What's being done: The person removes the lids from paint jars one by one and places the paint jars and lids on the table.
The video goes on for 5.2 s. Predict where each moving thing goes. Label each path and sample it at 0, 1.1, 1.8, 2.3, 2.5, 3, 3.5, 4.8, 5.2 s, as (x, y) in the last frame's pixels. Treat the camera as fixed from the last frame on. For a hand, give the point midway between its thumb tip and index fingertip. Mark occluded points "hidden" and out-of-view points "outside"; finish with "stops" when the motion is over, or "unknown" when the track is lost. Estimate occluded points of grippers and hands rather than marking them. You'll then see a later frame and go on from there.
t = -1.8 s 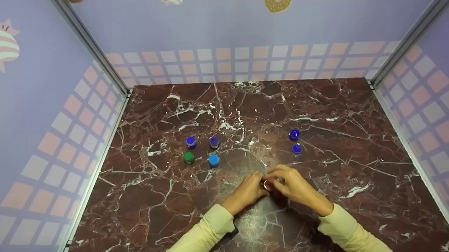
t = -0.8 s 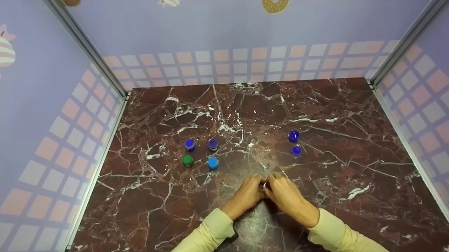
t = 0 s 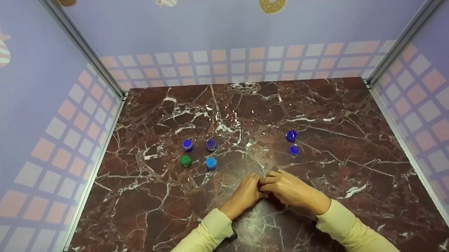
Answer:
right hand: (263, 188) (263, 184) (262, 187) (260, 188) (263, 177) (266, 176) (263, 182) (261, 178) (267, 171)

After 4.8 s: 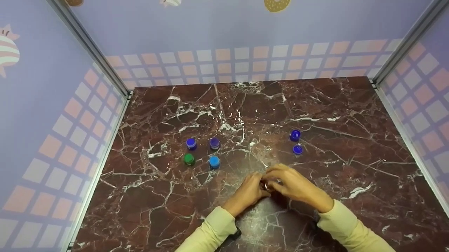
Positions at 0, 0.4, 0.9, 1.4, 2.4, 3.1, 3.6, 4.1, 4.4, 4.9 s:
right hand: (264, 177) (270, 170) (267, 180) (265, 182) (265, 180) (266, 180) (265, 181) (265, 186) stops

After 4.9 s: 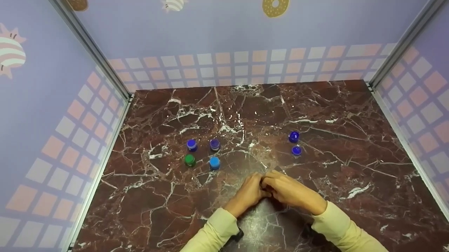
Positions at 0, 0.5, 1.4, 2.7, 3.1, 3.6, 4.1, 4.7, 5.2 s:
orange paint jar: hidden hidden (264, 185) (267, 187) (269, 187) (270, 187) (276, 181) (290, 171) (300, 168)
orange paint jar lid: hidden hidden hidden (273, 184) (276, 183) (282, 181) (294, 180) (311, 176) (315, 175)
left hand: (266, 187) (265, 187) (265, 185) (266, 186) (266, 186) (268, 185) (275, 179) (287, 170) (296, 166)
right hand: (266, 187) (267, 187) (265, 178) (269, 179) (274, 179) (281, 177) (292, 175) (305, 171) (309, 172)

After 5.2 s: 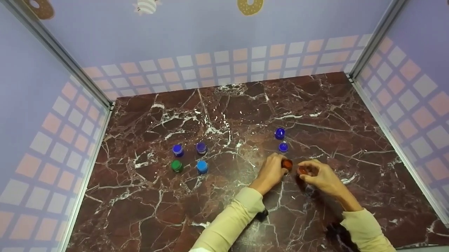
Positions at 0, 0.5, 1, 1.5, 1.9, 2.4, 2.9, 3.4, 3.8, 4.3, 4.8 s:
orange paint jar lid: (302, 171) (297, 173) (294, 174) stops
left hand: (284, 162) (286, 159) (285, 160) (285, 160) (282, 159) (276, 157) (256, 154) (210, 153) (200, 160) (201, 164) (207, 165)
right hand: (296, 168) (292, 171) (288, 172) stops

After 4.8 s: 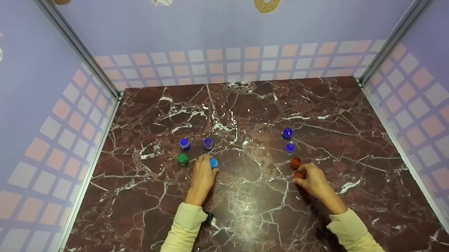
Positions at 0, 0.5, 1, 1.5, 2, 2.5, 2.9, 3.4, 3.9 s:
light blue paint jar: (213, 164) (229, 169) (243, 174) (251, 177) (252, 177) (251, 177) stops
left hand: (213, 160) (228, 166) (242, 171) (249, 174) (250, 175) stops
right hand: (293, 174) (294, 174) (294, 173) (295, 169) (274, 167) (252, 168) (247, 171) (247, 173) (247, 176)

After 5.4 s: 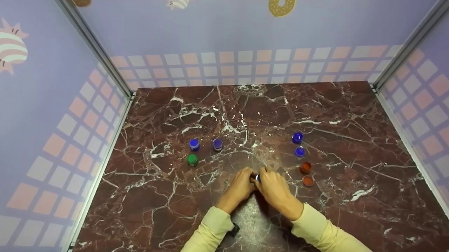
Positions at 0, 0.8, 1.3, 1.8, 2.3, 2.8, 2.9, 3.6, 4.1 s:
right hand: (255, 175) (257, 179) (254, 172) (257, 168) (258, 173) (257, 178) (256, 177) (260, 165) (256, 175)

